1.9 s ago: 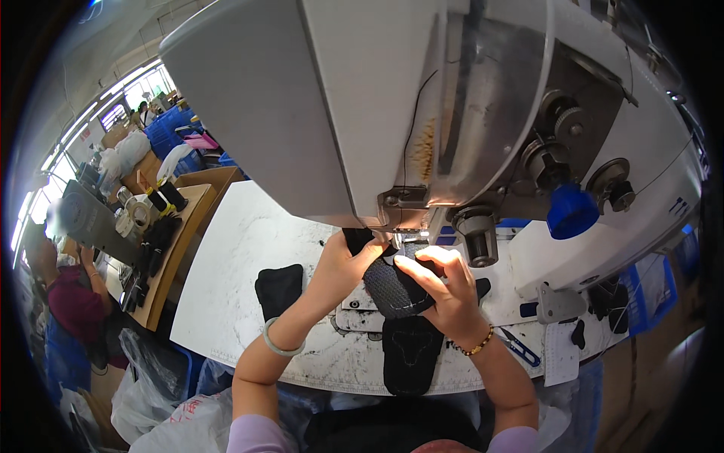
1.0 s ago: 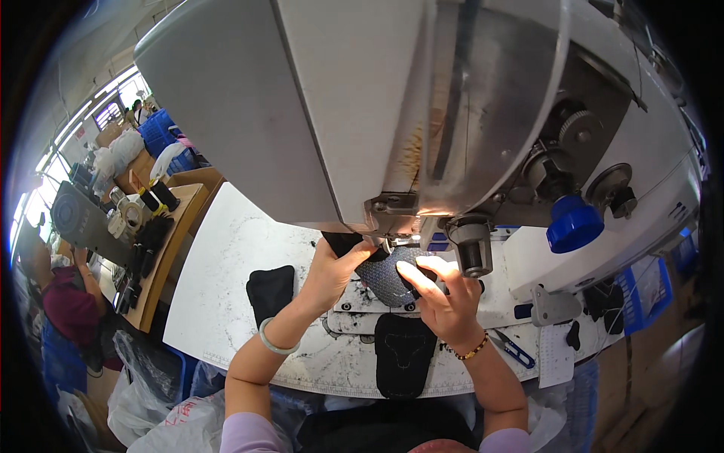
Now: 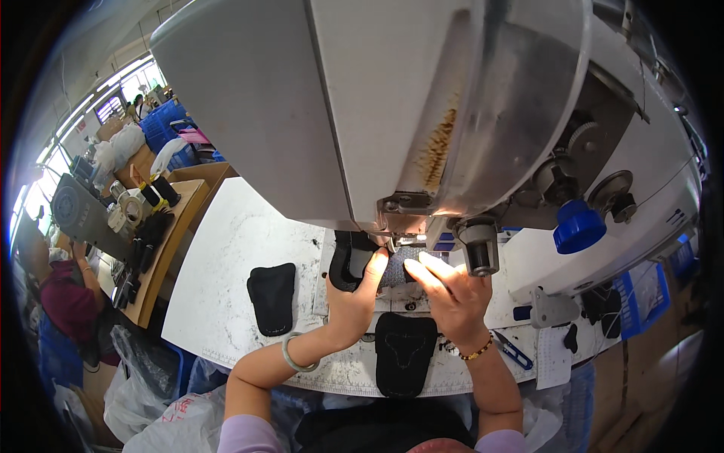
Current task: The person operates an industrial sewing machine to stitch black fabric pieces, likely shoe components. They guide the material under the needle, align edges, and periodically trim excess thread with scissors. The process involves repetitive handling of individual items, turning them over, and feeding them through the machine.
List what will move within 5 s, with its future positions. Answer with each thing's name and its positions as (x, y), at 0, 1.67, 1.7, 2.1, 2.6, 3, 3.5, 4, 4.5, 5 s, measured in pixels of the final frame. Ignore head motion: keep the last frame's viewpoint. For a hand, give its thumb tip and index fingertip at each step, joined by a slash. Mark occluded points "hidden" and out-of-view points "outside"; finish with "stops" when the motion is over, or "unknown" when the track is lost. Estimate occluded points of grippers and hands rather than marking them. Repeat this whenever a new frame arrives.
black mesh shoe tongue with patch: (382, 264) (389, 265) (388, 265) (402, 261) (405, 270) (403, 269) (390, 258) (396, 256) stops
left hand: (381, 253)/(382, 249) (336, 279)/(335, 256) (332, 281)/(329, 256) (375, 283)/(389, 265) (376, 291)/(396, 272) (374, 283)/(393, 267) (369, 257)/(380, 245) (369, 254)/(381, 247) (360, 272)/(388, 256) (373, 285)/(391, 260)
right hand: (431, 283)/(413, 273) (407, 282)/(398, 281) (408, 281)/(399, 281) (412, 278)/(401, 287) (430, 283)/(423, 277) (430, 283)/(417, 276) (410, 283)/(402, 269) (409, 273)/(406, 256) (406, 281)/(401, 272) (411, 274)/(411, 262)

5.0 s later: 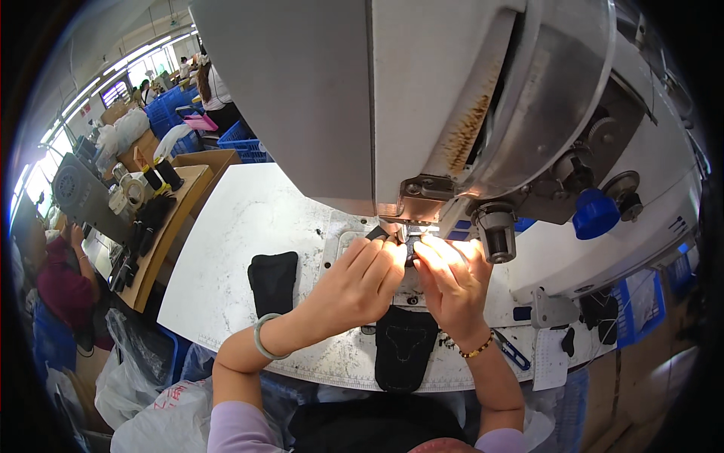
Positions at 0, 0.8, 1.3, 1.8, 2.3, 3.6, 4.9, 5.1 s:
black mesh shoe tongue with patch: (407, 247) (405, 266) (406, 263) (400, 256) (396, 246) (379, 263) (402, 271) (403, 272)
left hand: (378, 276)/(398, 251) (371, 280)/(398, 254) (380, 271)/(395, 246) (377, 259)/(391, 242) (367, 247)/(381, 236) (379, 241)/(387, 226) (405, 259)/(398, 244) (405, 257)/(398, 240)
right hand: (416, 267)/(417, 254) (404, 298)/(405, 291) (419, 292)/(415, 286) (415, 283)/(406, 269) (414, 277)/(405, 262) (416, 272)/(417, 258) (436, 276)/(431, 265) (443, 272)/(430, 261)

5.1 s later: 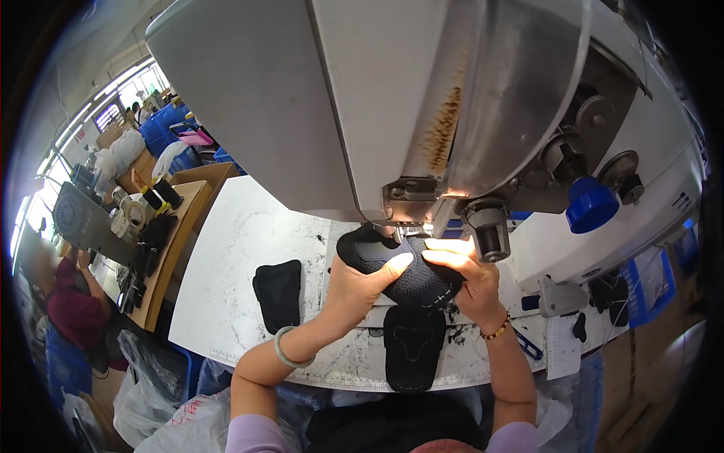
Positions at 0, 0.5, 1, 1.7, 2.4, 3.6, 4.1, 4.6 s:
black mesh shoe tongue with patch: (405, 272) (396, 267) (397, 260) (277, 293) stops
black mesh shoe tongue: (413, 349) (413, 349) (413, 349) (413, 349) (411, 345) (405, 309) (400, 306) (390, 268)
small black three-lobed patch: hidden hidden hidden (472, 285) (470, 284) (407, 298) (400, 288) (379, 238)
left hand: (405, 257)/(397, 240) (383, 240)/(391, 240) (366, 225)/(376, 220) (288, 282)/(272, 261) (395, 334)/(390, 321) (406, 302)/(409, 294) (395, 284)/(401, 278) (377, 225)/(383, 222)
right hand: (446, 268)/(432, 258) (436, 276)/(422, 260) (465, 256)/(462, 239) (481, 290)/(484, 274) (481, 285)/(486, 275) (422, 300)/(436, 297) (432, 321)/(410, 324) (414, 284)/(403, 255)

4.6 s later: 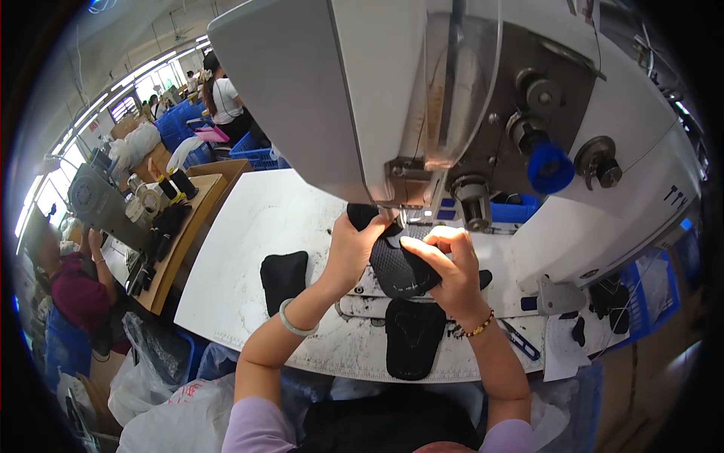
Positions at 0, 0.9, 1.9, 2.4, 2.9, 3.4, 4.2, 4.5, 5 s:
black mesh shoe tongue: (394, 256) (395, 257) (396, 245) (393, 246) (387, 250) (387, 250) (397, 248) (406, 239) (415, 250)
small black three-lobed patch: (385, 229) (381, 228) (376, 229) (373, 240) (372, 244) (384, 249) (391, 247) (400, 236) hidden
left hand: (384, 217)/(389, 214) (387, 226)/(393, 222) (385, 223)/(392, 221) (390, 233)/(394, 237) (374, 219)/(381, 212) (386, 234)/(390, 225) (350, 265)/(347, 249) (394, 269)/(407, 253) (399, 272)/(408, 257)
right hand: (416, 274)/(406, 243) (409, 273)/(409, 242) (426, 269)/(406, 254) (441, 260)/(428, 250) (448, 254)/(430, 245) (442, 257)/(428, 247) (427, 271)/(411, 262) (430, 270)/(420, 262) (439, 269)/(429, 263)

